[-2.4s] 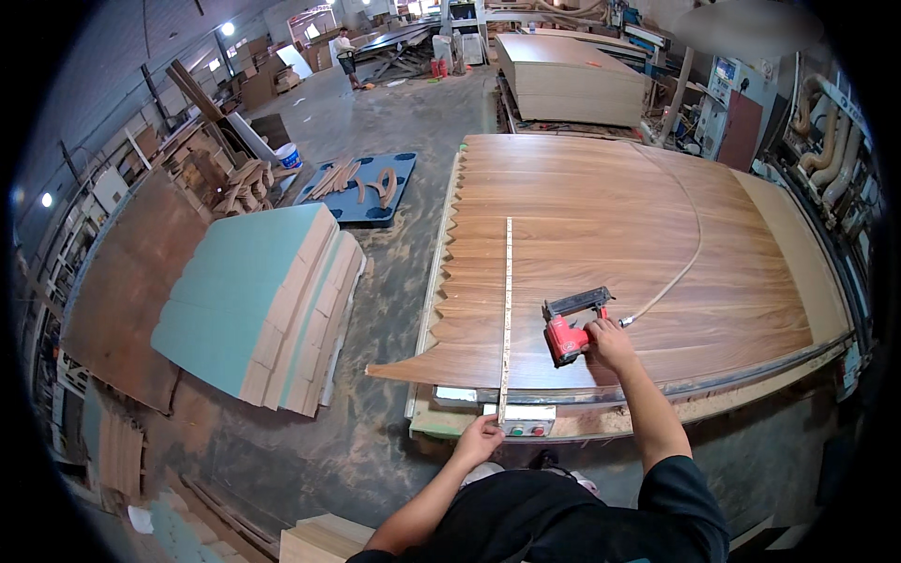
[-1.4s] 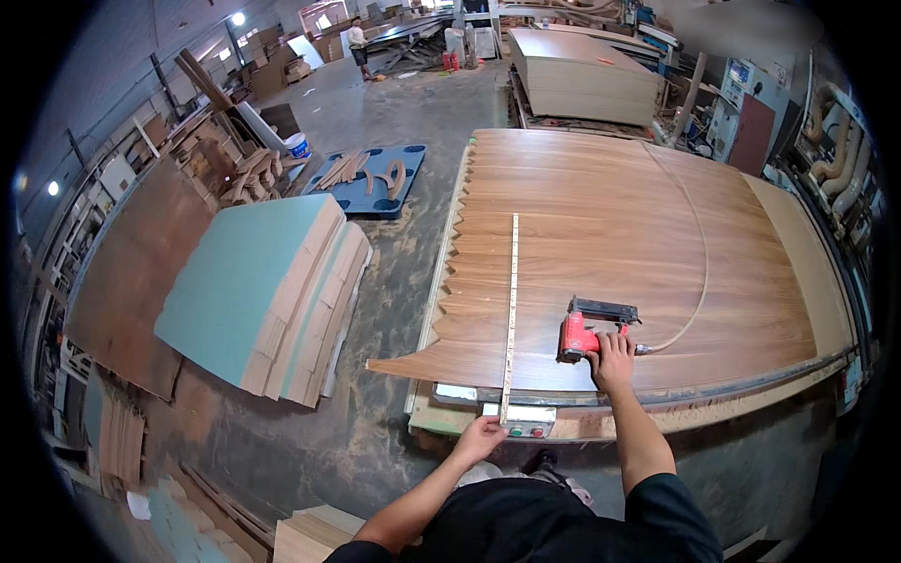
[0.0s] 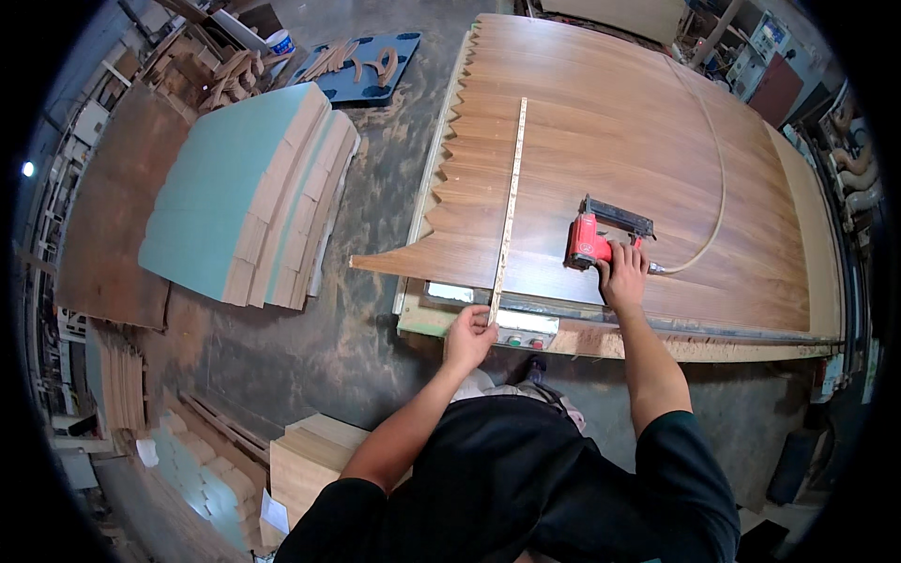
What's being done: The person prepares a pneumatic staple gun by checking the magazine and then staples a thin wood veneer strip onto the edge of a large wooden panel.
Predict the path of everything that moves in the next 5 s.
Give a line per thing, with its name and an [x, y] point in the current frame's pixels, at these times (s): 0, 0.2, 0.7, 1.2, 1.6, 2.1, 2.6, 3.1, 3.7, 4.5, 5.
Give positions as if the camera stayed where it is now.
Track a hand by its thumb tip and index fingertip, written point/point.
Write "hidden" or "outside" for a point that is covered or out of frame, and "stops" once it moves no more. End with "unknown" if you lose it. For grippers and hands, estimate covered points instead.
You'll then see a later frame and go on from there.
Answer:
thin pale wood strip: [511, 208] [510, 193] [491, 213] [498, 204] [502, 192] [506, 181] [506, 180] [506, 180] [502, 175] [499, 173] [508, 178]
left hand: [497, 326]/[487, 311] [493, 304]/[484, 289] [470, 339]/[464, 318] [488, 321]/[485, 284] [488, 307]/[492, 273] [494, 295]/[497, 262] [495, 294]/[496, 260] [498, 290]/[486, 259] [488, 271]/[492, 271] [488, 280]/[485, 284] [504, 284]/[488, 278]

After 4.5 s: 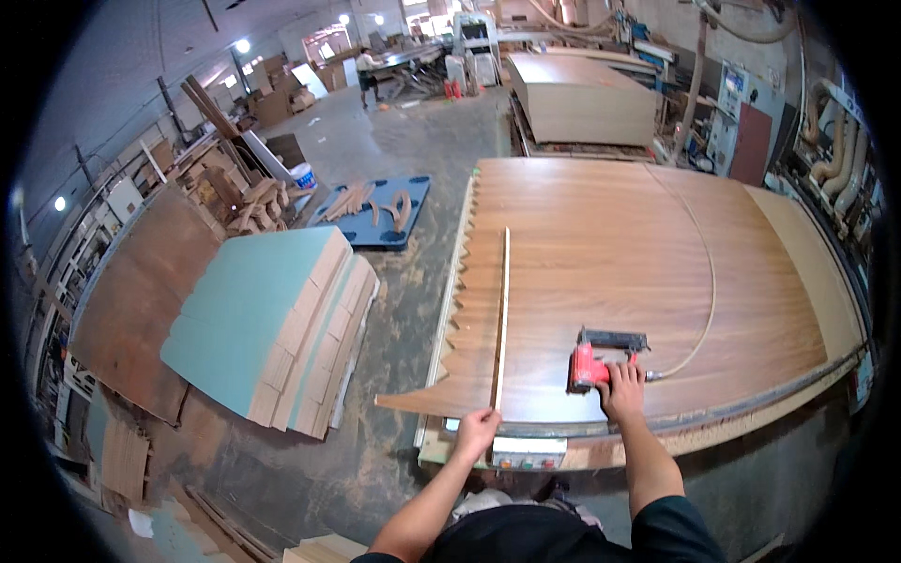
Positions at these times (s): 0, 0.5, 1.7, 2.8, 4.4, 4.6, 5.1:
left hand: [500, 413]/[498, 417] [515, 415]/[501, 411] [511, 403]/[492, 392] [441, 145]/[408, 109] [498, 383]/[479, 366] [511, 419]/[484, 386] [479, 436]/[460, 402]

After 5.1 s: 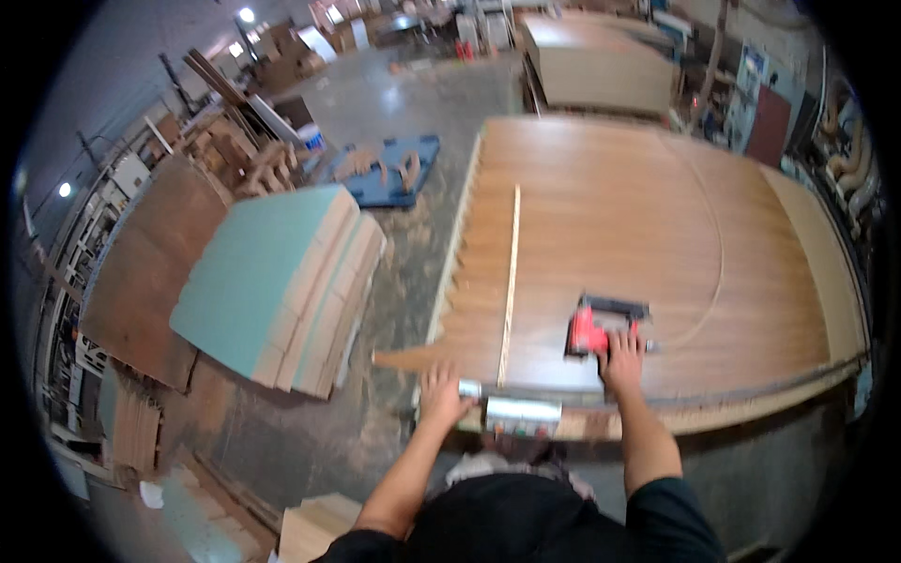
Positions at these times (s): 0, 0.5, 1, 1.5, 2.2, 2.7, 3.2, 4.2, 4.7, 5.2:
red pneumatic staple gun: [600, 329] [598, 328] [594, 342] [657, 416] [638, 505] [623, 547] [599, 426] [566, 401] stops
left hand: [474, 399]/[455, 363] [491, 400]/[484, 358] [493, 398]/[488, 353] [491, 398]/[487, 354] [486, 401]/[482, 356] [494, 397]/[493, 350] [488, 400]/[488, 355] [503, 388]/[507, 363] [496, 394]/[503, 364] [490, 398]/[494, 362]
right hand: [598, 349]/[611, 333] [599, 349]/[610, 329] [596, 359]/[612, 346] [651, 430]/[659, 437] outside [615, 550]/[623, 555] [588, 443]/[592, 441] [552, 418]/[561, 423] [553, 424]/[564, 427] [549, 425]/[558, 429]

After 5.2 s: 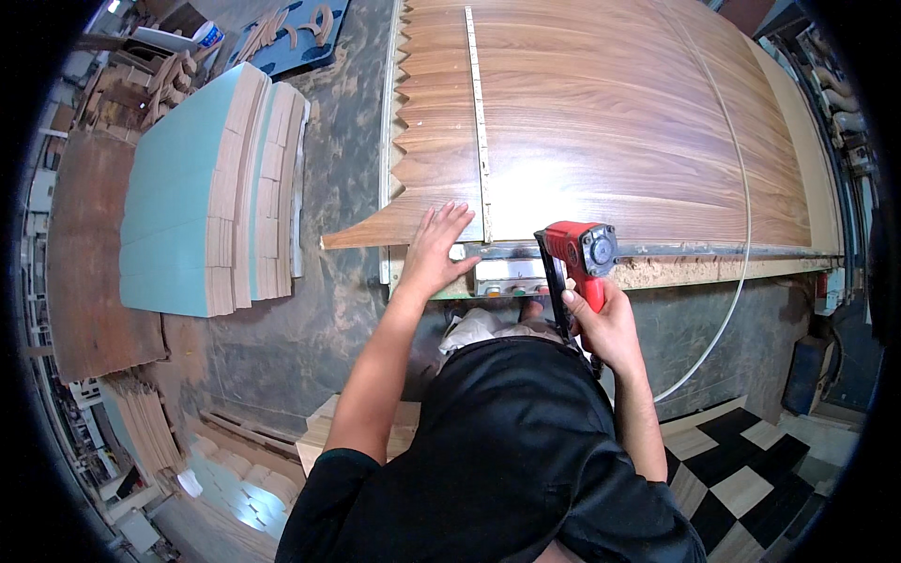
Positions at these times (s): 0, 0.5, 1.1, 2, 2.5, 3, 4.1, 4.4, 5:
red pneumatic staple gun: [580, 269] [577, 267] [576, 269] [575, 270] [572, 268] [573, 264] [569, 267] [567, 267] [540, 212]
left hand: [476, 258]/[474, 213] [487, 250]/[489, 216] [492, 243]/[494, 216] stops
right hand: [565, 294]/[573, 295] [563, 292]/[569, 293] [564, 293]/[570, 294] [563, 295]/[570, 293] [562, 293]/[567, 288] [562, 289]/[569, 289] [560, 292]/[565, 287] [558, 292]/[565, 288] [532, 226]/[542, 238]

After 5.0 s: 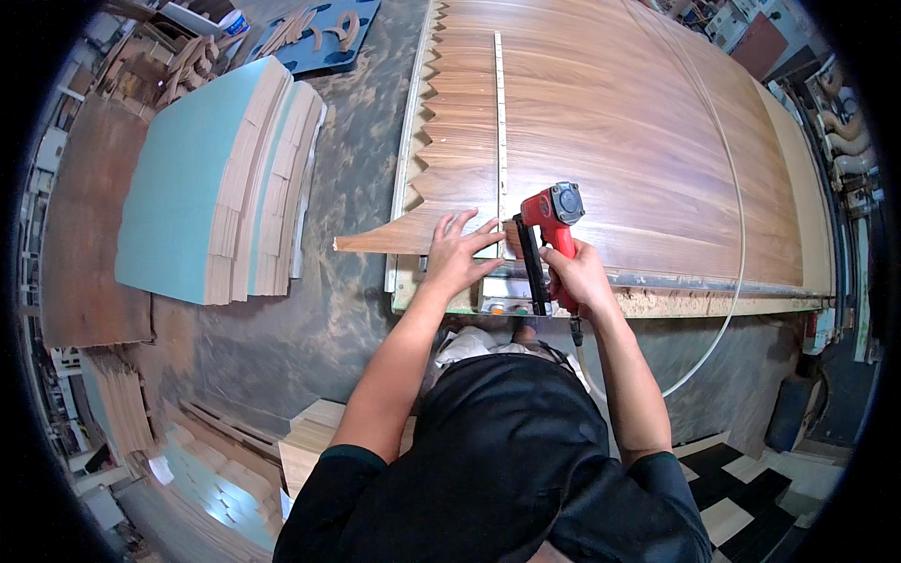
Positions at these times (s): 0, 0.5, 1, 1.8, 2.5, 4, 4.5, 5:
left hand: [500, 261]/[502, 233] [500, 262]/[503, 235] [501, 261]/[502, 234] [489, 280]/[501, 234] [486, 275]/[501, 234] [500, 260]/[499, 235] stops

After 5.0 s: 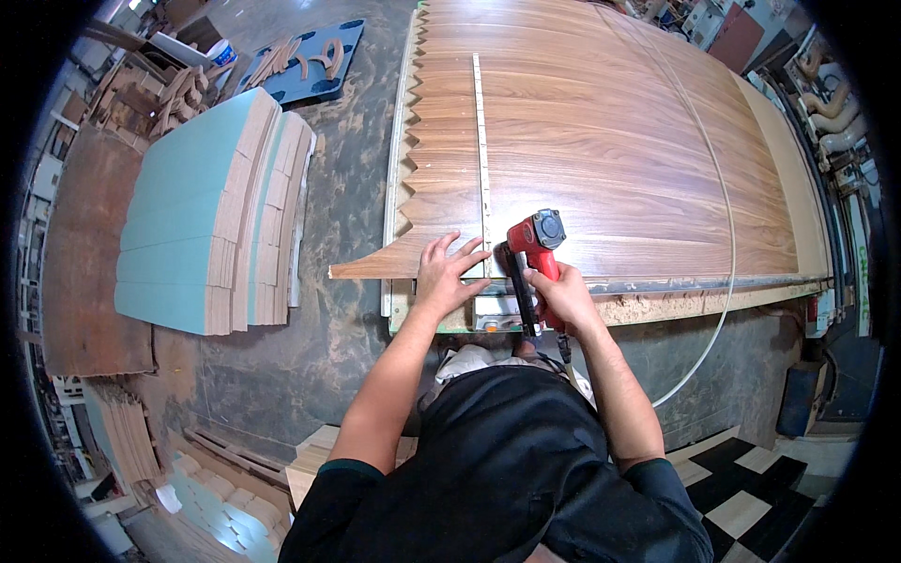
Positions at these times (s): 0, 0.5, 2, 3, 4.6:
red pneumatic staple gun: [535, 259] [536, 259] [530, 252] [527, 249] [519, 248]
right hand: [527, 271]/[532, 281] [527, 271]/[532, 281] [520, 266]/[528, 275] [519, 261]/[527, 273] [511, 260]/[522, 275]

